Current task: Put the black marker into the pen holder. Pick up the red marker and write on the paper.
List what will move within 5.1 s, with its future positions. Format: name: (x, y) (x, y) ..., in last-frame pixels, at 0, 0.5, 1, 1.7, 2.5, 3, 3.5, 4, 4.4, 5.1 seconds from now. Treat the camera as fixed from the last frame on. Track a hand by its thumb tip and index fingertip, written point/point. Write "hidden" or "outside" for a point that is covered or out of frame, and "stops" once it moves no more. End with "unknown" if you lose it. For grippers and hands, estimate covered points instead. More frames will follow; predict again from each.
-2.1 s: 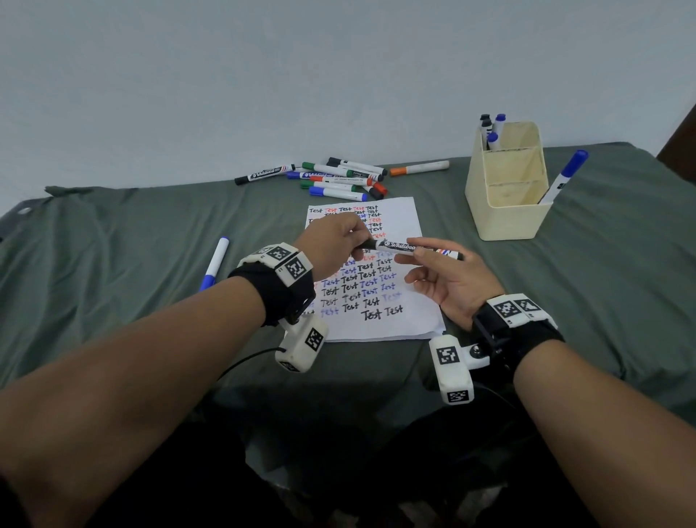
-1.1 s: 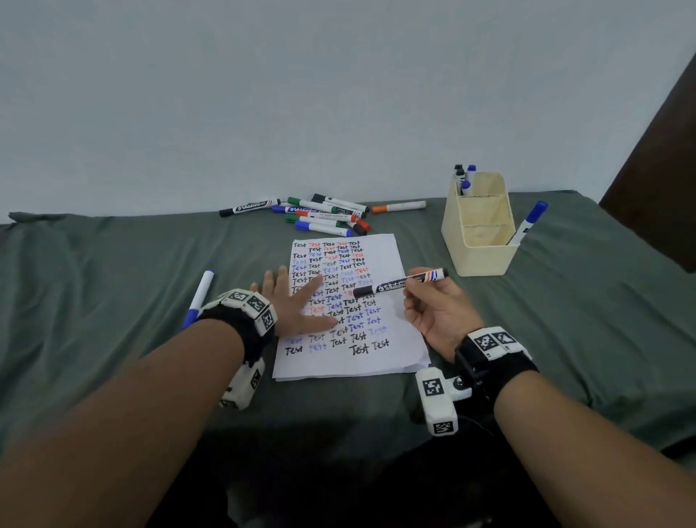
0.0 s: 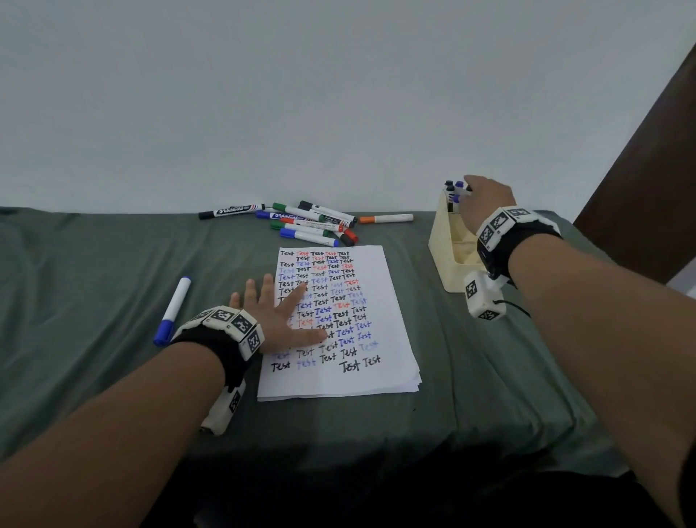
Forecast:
red marker: (314, 224) (314, 224) (314, 224) hidden hidden (339, 218) (370, 247) (375, 261) (344, 266) (340, 275)
left hand: (327, 332)/(302, 283) (326, 335)/(301, 283) (323, 334)/(300, 283) (330, 232)/(328, 220) (333, 218)/(326, 217) (332, 204)/(337, 196) (368, 264)/(368, 218) (358, 263)/(361, 247) (319, 259)/(302, 256) (263, 287)/(270, 269)
right hand: (471, 193)/(468, 184) (360, 294)/(365, 260) (358, 305)/(365, 271) (357, 307)/(363, 277) (357, 307)/(363, 274) (359, 276)/(369, 237) (367, 260)/(372, 256) (367, 263)/(357, 245) (357, 274)/(345, 255) (359, 278)/(355, 275)

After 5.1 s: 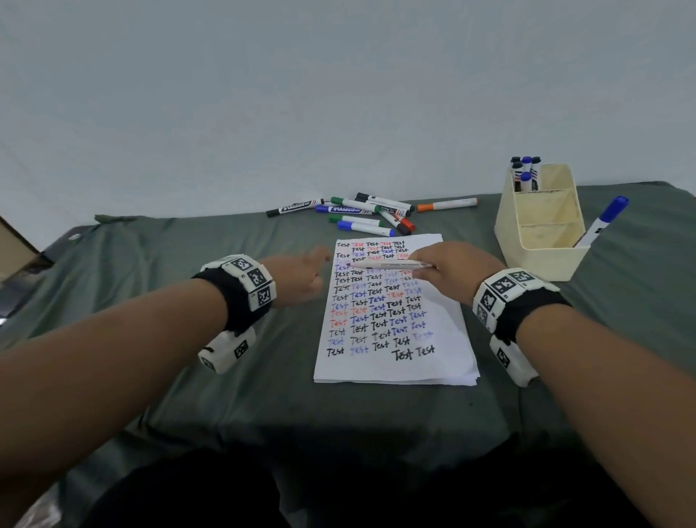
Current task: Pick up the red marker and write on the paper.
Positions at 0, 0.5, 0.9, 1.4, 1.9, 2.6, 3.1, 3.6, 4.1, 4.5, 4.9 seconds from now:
red marker: (394, 265) (398, 261) (411, 248) (416, 234) (443, 292) (450, 315) (453, 316) (454, 314) (457, 314) stops
left hand: (319, 277)/(326, 260) (298, 283)/(306, 285) (348, 302)/(341, 272) (376, 356)/(376, 294) stops
right hand: (413, 267)/(410, 264) (416, 265)/(417, 264) (423, 253)/(414, 240) (422, 249)/(407, 234) (431, 295)/(443, 283) (428, 327)/(440, 320) (430, 326)/(442, 319) (431, 327)/(444, 320) (434, 327)/(449, 319) (439, 325)/(455, 318) (439, 327)/(455, 317)

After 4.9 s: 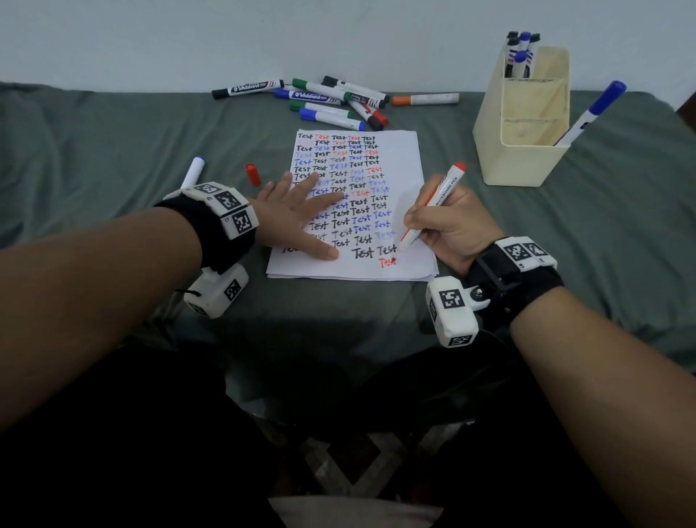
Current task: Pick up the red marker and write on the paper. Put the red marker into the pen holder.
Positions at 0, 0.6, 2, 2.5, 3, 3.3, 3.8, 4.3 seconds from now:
red marker: (430, 209) (422, 186) (412, 179) (413, 180) (406, 181) (409, 177) (551, 14) hidden
red marker cap: (252, 174) hidden (353, 165) (365, 168) (359, 181) (366, 191) (508, 61) hidden
left hand: (338, 255)/(342, 194) (315, 203)/(313, 168) (351, 170)/(352, 169) (360, 163)/(358, 169) (339, 225)/(321, 168) stops
right hand: (405, 224)/(422, 212) (418, 182)/(414, 180) (413, 183)/(401, 171) (414, 182)/(402, 173) (414, 187)/(422, 176) (425, 167)/(425, 162) outside (552, 23)/(541, 15)

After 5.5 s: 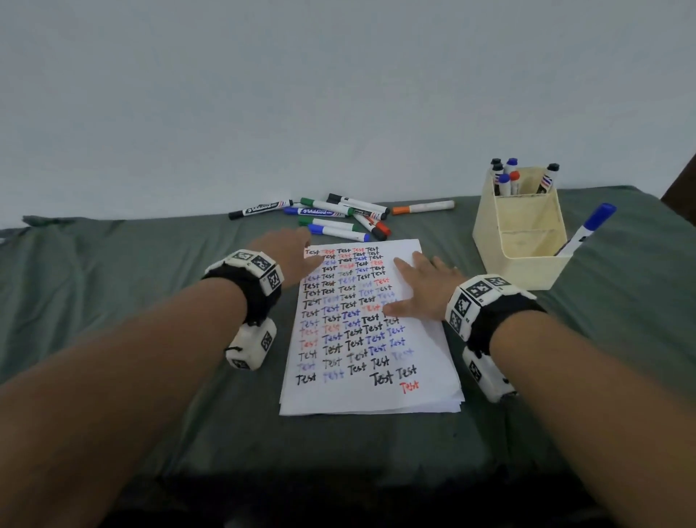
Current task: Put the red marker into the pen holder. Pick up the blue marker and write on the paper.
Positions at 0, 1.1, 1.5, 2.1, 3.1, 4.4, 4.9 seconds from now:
white marker with blue ends: (339, 233) (330, 234) (377, 251) (379, 263) (385, 229) (409, 228) (408, 227)
left hand: (323, 254)/(305, 250) (307, 237)/(308, 241) (359, 254)/(357, 258) (302, 262)/(308, 242) (362, 303)/(347, 260) (365, 311)/(348, 262) (366, 311)/(347, 262)
right hand: (383, 308)/(399, 258) (381, 310)/(396, 249) (385, 280)/(383, 239) (390, 273)/(400, 278) (402, 250)/(380, 231) (394, 228)/(396, 229) (396, 231)/(394, 232)

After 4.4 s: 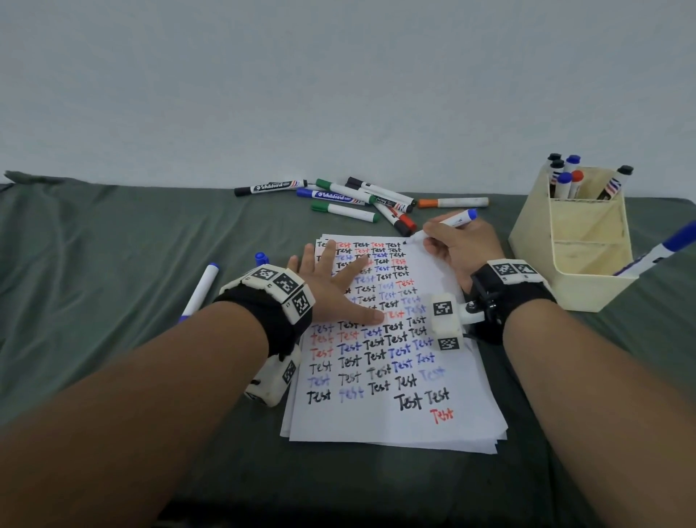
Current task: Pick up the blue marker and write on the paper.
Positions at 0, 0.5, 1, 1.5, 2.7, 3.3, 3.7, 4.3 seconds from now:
white marker with blue ends: (442, 226) (441, 225) (446, 225) (448, 225) (473, 231) (463, 238) (414, 243) (374, 255)
left hand: (385, 318)/(366, 257) (386, 319)/(365, 258) (386, 318)/(365, 258) (385, 318)/(365, 257) (386, 315)/(371, 256) (328, 283)/(317, 244) (228, 300)/(207, 265) (255, 259)/(263, 255)
right hand: (424, 225)/(424, 225) (424, 227)/(422, 228) (428, 227)/(428, 232) (431, 227)/(431, 232) (461, 225)/(460, 227) (440, 237)/(442, 235) (395, 244)/(395, 239) (378, 257)/(378, 245)

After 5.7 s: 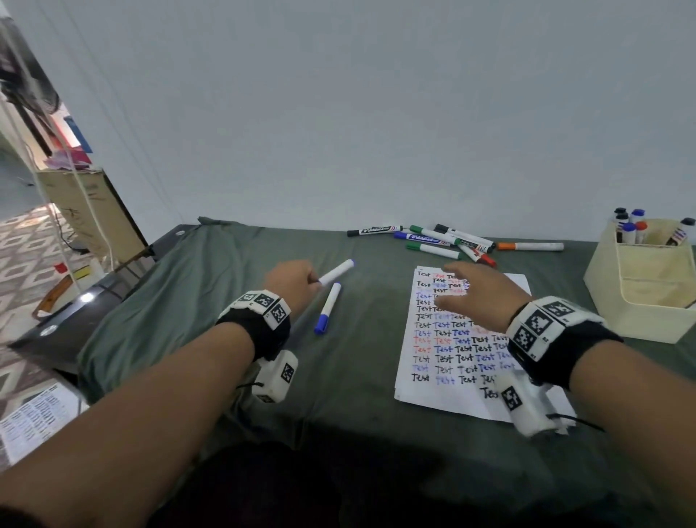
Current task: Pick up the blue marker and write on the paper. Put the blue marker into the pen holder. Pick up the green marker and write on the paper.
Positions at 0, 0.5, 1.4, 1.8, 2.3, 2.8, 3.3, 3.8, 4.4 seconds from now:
white marker with blue ends: (331, 275) (324, 301) (333, 294) (336, 292) hidden hidden hidden (347, 286) (347, 286)
white marker with green cap: (434, 250) (434, 250) (434, 250) (434, 250) (434, 250) (438, 254) (427, 258) (514, 279) (503, 296)
left hand: (318, 283)/(314, 289) (317, 312)/(318, 302) (333, 313)/(336, 293) (342, 303)/(333, 290) (422, 268)/(416, 252) (429, 252)/(426, 244) (410, 255)/(410, 253) (501, 280)/(494, 279) (503, 298)/(498, 286)
right hand: (433, 298)/(441, 264) (493, 326)/(503, 298) (495, 329)/(508, 303) (504, 322)/(518, 296) (504, 328)/(518, 299) (504, 324)/(520, 297) (506, 321)/(521, 295) (515, 303)/(522, 262) (512, 306)/(524, 311)

